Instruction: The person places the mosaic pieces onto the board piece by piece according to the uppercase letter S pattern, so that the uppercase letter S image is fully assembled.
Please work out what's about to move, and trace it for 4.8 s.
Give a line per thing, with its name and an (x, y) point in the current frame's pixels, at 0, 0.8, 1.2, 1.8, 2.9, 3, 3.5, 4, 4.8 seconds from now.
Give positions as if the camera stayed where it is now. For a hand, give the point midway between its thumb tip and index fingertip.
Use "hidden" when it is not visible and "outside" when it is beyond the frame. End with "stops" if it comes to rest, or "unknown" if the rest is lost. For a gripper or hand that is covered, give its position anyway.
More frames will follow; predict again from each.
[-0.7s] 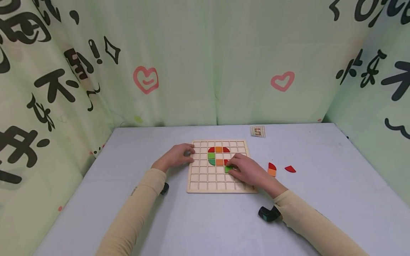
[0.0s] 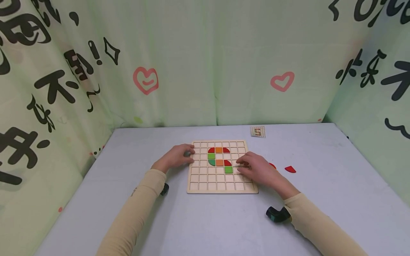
red quarter-circle tile: (273, 166) (273, 166) (273, 166) (275, 168) (270, 169) (270, 170) (269, 169) (268, 168) (238, 174)
right hand: (242, 166) (279, 163) (276, 166) (274, 169) (273, 168) (274, 169) (273, 170) (272, 169) (242, 176)

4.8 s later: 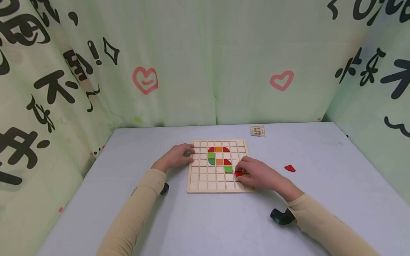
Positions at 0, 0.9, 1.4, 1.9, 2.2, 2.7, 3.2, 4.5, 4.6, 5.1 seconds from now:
red quarter-circle tile: (238, 174) (229, 176) stops
orange square tile: (268, 174) (268, 174) (268, 174) (268, 174) (268, 174) (268, 174) (268, 174) (263, 175) (264, 175) (261, 169)
right hand: (242, 175) (234, 176) (233, 177) (233, 176) (233, 177) (241, 174) (267, 168) (266, 176) (266, 175) (262, 170)

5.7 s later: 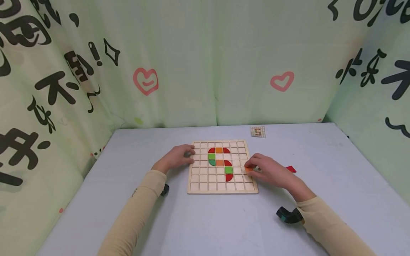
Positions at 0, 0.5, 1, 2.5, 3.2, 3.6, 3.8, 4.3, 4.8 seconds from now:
orange square tile: (249, 169) (237, 172) (226, 176) (221, 178) stops
red quarter-circle tile: (291, 169) (291, 169) (291, 169) (291, 169) (291, 169) (291, 169) (291, 169) (287, 170) (280, 172)
right hand: (251, 171) (239, 173) (228, 176) (228, 175) (273, 167) (293, 168) (295, 168) (292, 172) (283, 173)

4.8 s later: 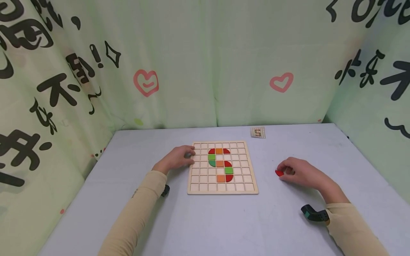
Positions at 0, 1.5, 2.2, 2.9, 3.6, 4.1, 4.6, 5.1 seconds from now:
red quarter-circle tile: (279, 173) (237, 174) (218, 175) (213, 176) stops
right hand: (283, 174) (240, 176) (222, 177) (217, 178) stops

